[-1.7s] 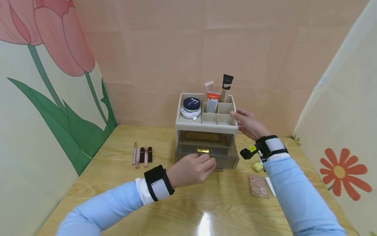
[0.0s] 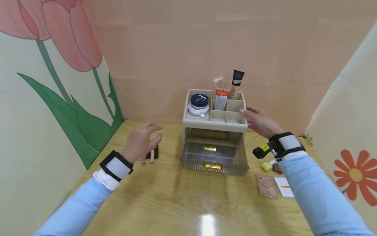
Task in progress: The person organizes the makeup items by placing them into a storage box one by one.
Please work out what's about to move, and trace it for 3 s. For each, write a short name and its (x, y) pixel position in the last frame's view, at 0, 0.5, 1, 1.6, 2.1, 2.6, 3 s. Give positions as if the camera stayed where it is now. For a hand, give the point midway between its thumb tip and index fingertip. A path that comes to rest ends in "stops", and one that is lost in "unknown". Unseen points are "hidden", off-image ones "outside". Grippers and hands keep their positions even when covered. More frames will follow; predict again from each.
slim lilac and gold cosmetic tube: (141, 149) (141, 149) (142, 148) (141, 145) (139, 139) (151, 123) hidden
left hand: (172, 133) (150, 140) (149, 146) (150, 148) (148, 141) (160, 125) unknown

